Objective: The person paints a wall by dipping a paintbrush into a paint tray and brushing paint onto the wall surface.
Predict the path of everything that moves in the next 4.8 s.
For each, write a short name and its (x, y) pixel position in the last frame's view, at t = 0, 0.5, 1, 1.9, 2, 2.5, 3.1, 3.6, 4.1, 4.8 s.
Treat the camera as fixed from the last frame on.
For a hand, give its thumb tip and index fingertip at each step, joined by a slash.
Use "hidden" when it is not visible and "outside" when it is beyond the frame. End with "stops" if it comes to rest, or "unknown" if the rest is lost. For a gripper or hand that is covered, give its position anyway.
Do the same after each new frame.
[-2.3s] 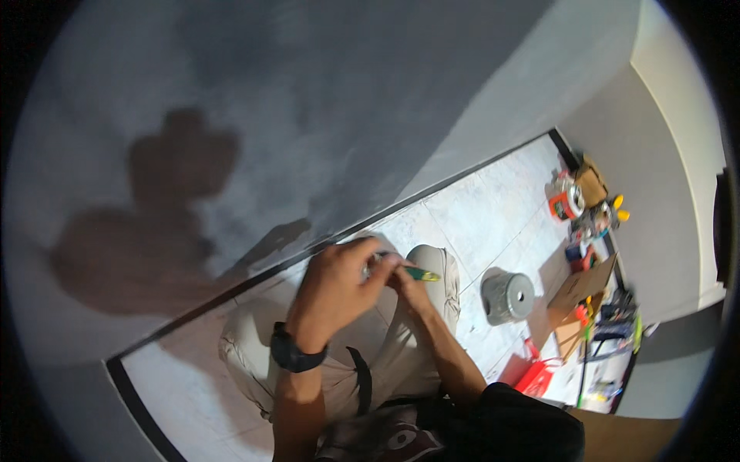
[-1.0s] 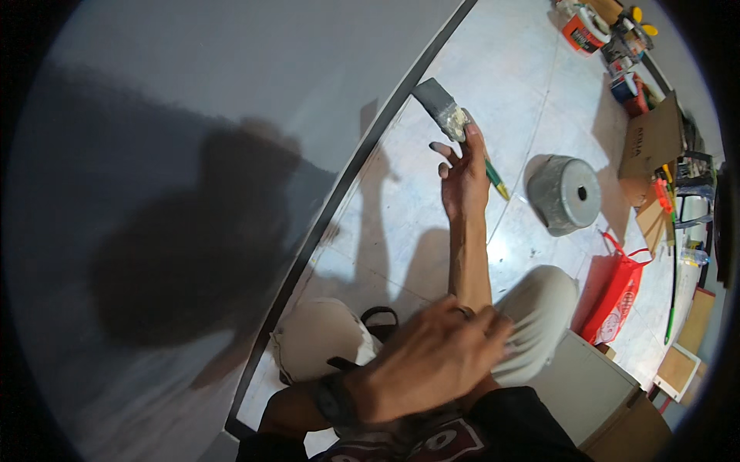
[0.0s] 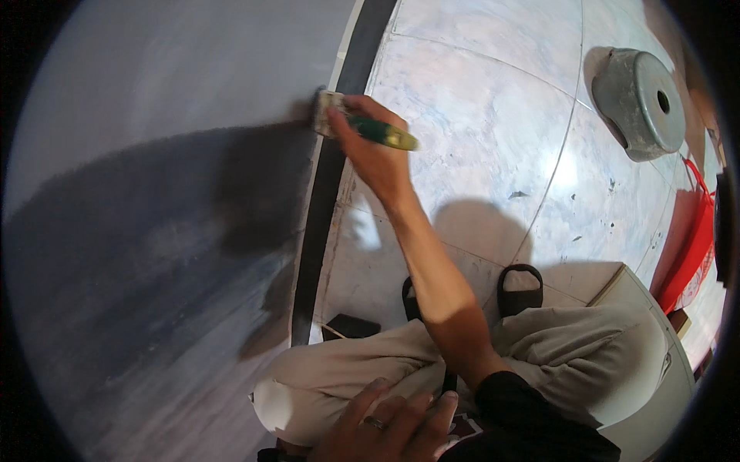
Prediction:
wide paintbrush with green and yellow handle: (353, 120) (362, 119) (312, 101) (353, 147) (358, 150) (355, 154) (350, 144) (277, 59) (215, 82) (240, 91)
left hand: (448, 439)/(452, 398) (419, 442)/(433, 407) (436, 439)/(447, 404) (425, 449)/(433, 423) (428, 450)/(437, 424) (427, 452)/(438, 428) (432, 459)/(450, 436) outside/(446, 434) outside/(455, 441) outside/(451, 445)
right hand: (334, 111)/(340, 109) (346, 109)/(345, 111) (292, 100)/(286, 95) (346, 138)/(347, 138) (346, 141)/(350, 140) (340, 146)/(342, 140) (335, 136)/(338, 131) (249, 63)/(256, 65) (191, 82)/(204, 95) (205, 97)/(215, 88)

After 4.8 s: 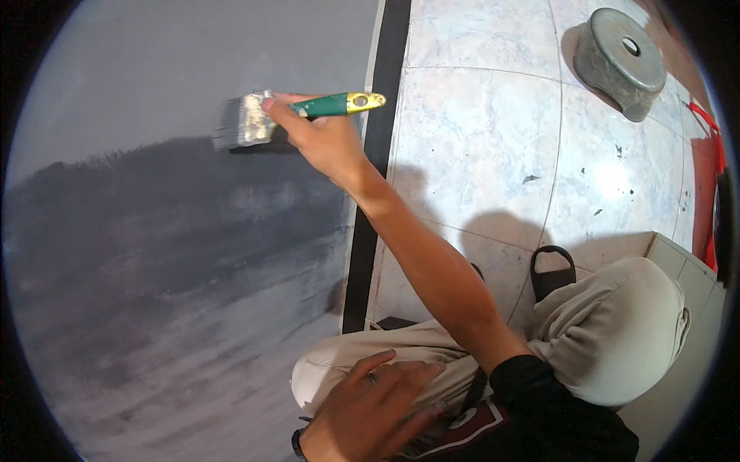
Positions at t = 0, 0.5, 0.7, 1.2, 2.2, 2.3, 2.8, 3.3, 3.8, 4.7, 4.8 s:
wide paintbrush with green and yellow handle: (295, 111) (279, 104) (282, 98) (191, 68) (267, 91) (185, 90) (253, 92) (312, 103) (336, 109) (125, 88) (261, 102)
left hand: (422, 414)/(440, 375) (424, 414)/(444, 377) (425, 413)/(443, 373) (422, 399)/(430, 364) (419, 405)/(429, 378) (421, 404)/(430, 376) (417, 406)/(427, 377) (414, 406)/(423, 373) (412, 410)/(421, 383) (416, 426)/(434, 398) (410, 429)/(430, 403)
right hand: (275, 112)/(280, 111) (267, 102)/(272, 112) (270, 94)/(274, 104) (181, 85)/(199, 97) (254, 98)/(270, 111) (176, 101)/(193, 114) (236, 91)/(253, 101) (275, 96)/(288, 109) (302, 98)/(314, 108) (102, 112)/(134, 128) (226, 92)/(251, 103)

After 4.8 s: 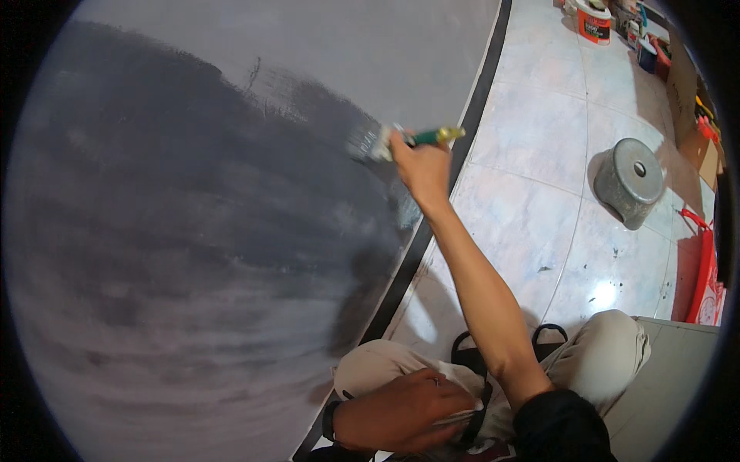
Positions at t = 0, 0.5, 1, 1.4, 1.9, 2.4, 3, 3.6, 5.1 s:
wide paintbrush with green and yellow handle: (406, 141) (343, 90) (323, 69) (300, 64) (380, 101) (401, 116) (348, 68) (377, 83) (108, 38)
left hand: (456, 429)/(479, 403) (457, 423)/(475, 399) (458, 429)/(480, 401) (454, 420)/(477, 390) (459, 417)/(478, 391) (459, 409)/(475, 387) (464, 405)/(478, 381) (474, 371)/(481, 346) outside
right hand: (388, 119)/(392, 137) (333, 75)/(342, 91) (312, 69)/(314, 85) (285, 60)/(301, 95) (358, 93)/(366, 111) (366, 96)/(377, 120) (321, 58)/(334, 83) (343, 66)/(353, 96) (112, 40)/(125, 28)

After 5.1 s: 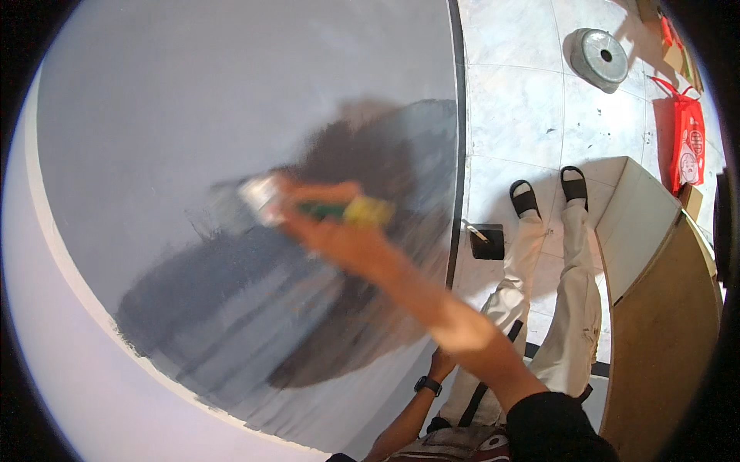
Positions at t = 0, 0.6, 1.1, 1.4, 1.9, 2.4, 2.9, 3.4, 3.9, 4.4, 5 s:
wide paintbrush with green and yellow handle: (298, 208) (351, 190) (251, 269) (412, 164) (409, 164) (375, 163) (275, 210) (250, 227) (287, 232) (473, 241) (534, 290)
left hand: (462, 346)/(459, 340) (464, 345)/(460, 338) (458, 344)/(456, 337) (462, 337)/(459, 332) (457, 332)/(454, 327) (455, 330)/(452, 325) (453, 331)/(449, 324) (445, 327)/(434, 325) (454, 327)/(451, 320) (453, 327)/(451, 323) (507, 342)/(505, 335)
right hand: (314, 207)/(304, 192) (339, 206)/(336, 178) (244, 257)/(238, 245) (382, 159)/(382, 164) (385, 154)/(388, 164) (353, 151)/(357, 166) (258, 200)/(266, 204) (224, 216)/(235, 211) (237, 238)/(258, 193) (450, 231)/(445, 228) (529, 282)/(526, 277)

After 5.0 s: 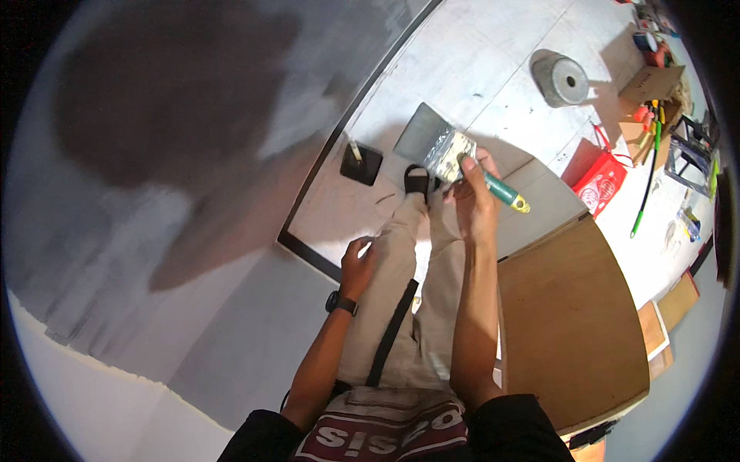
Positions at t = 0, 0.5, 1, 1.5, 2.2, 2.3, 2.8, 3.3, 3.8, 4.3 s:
wide paintbrush with green and yellow handle: (466, 169) (394, 164) (375, 167) (378, 176) (388, 179) (389, 181) (381, 190) (389, 196) (400, 169) (468, 50)
left hand: (372, 246)/(368, 239) (415, 247)/(411, 240) (426, 254)/(418, 244) (436, 260)/(424, 249) (437, 260)/(424, 247) (435, 258)/(423, 246) (427, 251)/(421, 243) (428, 251)/(422, 243) (420, 251)/(416, 242) (358, 233)/(352, 225)
right hand: (465, 156)/(457, 153) (386, 164)/(390, 161) (367, 166)/(375, 163) (370, 173)/(377, 169) (381, 177)/(389, 174) (382, 178)/(390, 175) (384, 191)/(370, 185) (395, 197)/(382, 194) (398, 169)/(399, 164) (480, 29)/(456, 24)

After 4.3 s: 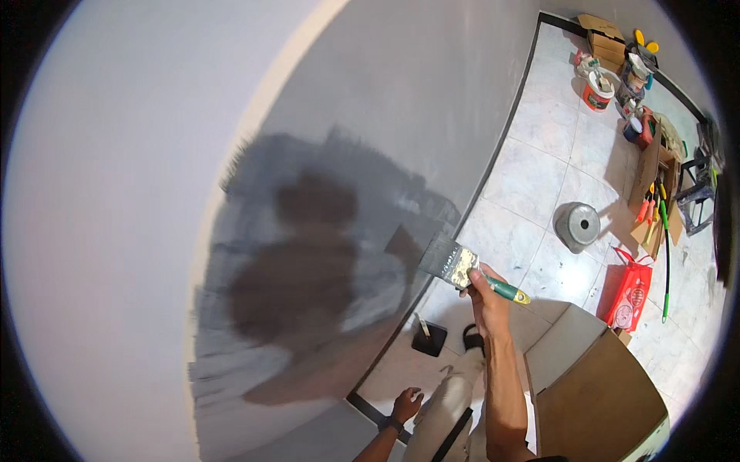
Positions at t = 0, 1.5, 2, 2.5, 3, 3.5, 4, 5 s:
wide paintbrush with green and yellow handle: (476, 275) (384, 181) (389, 170) (361, 165) (423, 197) (412, 216) (395, 190) (396, 193)
left hand: (426, 392)/(422, 387) (380, 378)/(379, 376) (375, 377)/(373, 374) (374, 374)/(372, 371) (371, 373)/(369, 370) (372, 369)/(369, 366) (371, 368)/(369, 364) (366, 366)/(363, 362)
right hand: (480, 263)/(471, 259) (378, 164)/(378, 166) (360, 145)/(362, 160) (359, 149)/(371, 162) (403, 183)/(412, 194) (393, 199)/(396, 203) (376, 176)/(381, 181) (400, 197)/(400, 175)

